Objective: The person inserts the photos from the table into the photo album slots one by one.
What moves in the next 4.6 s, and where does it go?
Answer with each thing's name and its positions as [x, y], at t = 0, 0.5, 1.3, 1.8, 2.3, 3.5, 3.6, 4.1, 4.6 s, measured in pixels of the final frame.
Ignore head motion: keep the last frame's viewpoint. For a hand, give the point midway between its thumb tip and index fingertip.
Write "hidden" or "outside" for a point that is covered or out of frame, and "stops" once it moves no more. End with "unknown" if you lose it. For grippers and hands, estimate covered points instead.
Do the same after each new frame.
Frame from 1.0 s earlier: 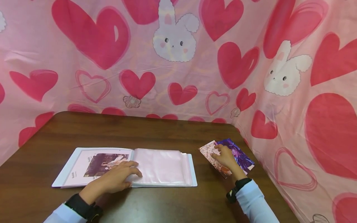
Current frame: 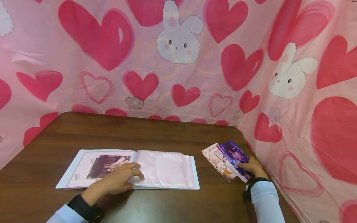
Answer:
purple neon portrait photo: [238, 157] [237, 158] [236, 156] [232, 149] [211, 145] [173, 160] [173, 160] [165, 167] [165, 168]
left hand: [135, 185] [135, 185] [135, 185] [135, 185] [135, 185] [136, 173] [136, 170] [142, 160] [141, 164]
right hand: [244, 162] [245, 164] [249, 161] [244, 155] [224, 147] [188, 155] [188, 155] [181, 159] [181, 158]

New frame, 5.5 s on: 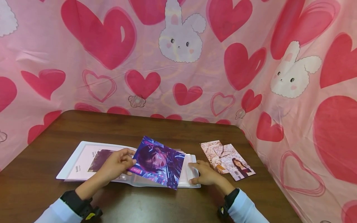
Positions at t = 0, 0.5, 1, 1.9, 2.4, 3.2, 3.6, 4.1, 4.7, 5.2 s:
purple neon portrait photo: [157, 162] [153, 159] [131, 148] [113, 147] [115, 154] [114, 161] [116, 162] [121, 162] [126, 162] [130, 163]
left hand: [133, 160] [129, 157] [105, 149] [86, 151] [89, 157] [87, 165] [89, 164] [96, 161] [100, 160] [105, 160]

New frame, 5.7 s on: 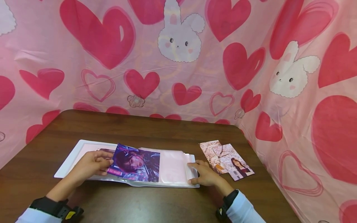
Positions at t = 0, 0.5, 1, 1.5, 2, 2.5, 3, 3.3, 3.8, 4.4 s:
purple neon portrait photo: [134, 164] [139, 164] [143, 165] [147, 165] [150, 165] [153, 166] [156, 165] [158, 166] [161, 166] [162, 166]
left hand: [110, 161] [113, 164] [118, 165] [121, 166] [125, 166] [128, 167] [131, 167] [133, 168] [136, 169] [137, 169]

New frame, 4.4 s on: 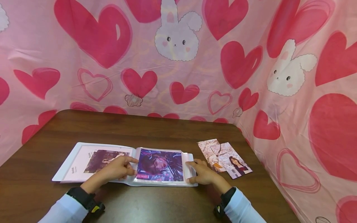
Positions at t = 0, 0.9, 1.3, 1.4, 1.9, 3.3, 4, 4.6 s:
purple neon portrait photo: [160, 165] [161, 165] [160, 165] [160, 165] [158, 169] [157, 159] [147, 145] [140, 140]
clear plastic album sleeve page: [159, 165] [159, 165] [159, 165] [159, 165] [158, 169] [157, 158] [147, 144] [140, 140]
left hand: [135, 169] [138, 170] [144, 184] [144, 185] [141, 182] [140, 172] [136, 165] [132, 156]

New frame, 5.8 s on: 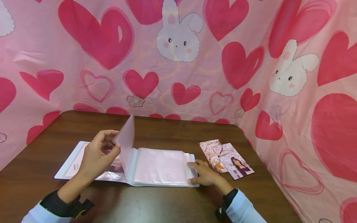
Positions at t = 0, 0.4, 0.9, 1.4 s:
purple neon portrait photo: [125, 144] [120, 142] [115, 145] [113, 152]
clear plastic album sleeve page: [125, 144] [120, 142] [115, 145] [113, 152]
left hand: [115, 140] [107, 140] [96, 145] [89, 156]

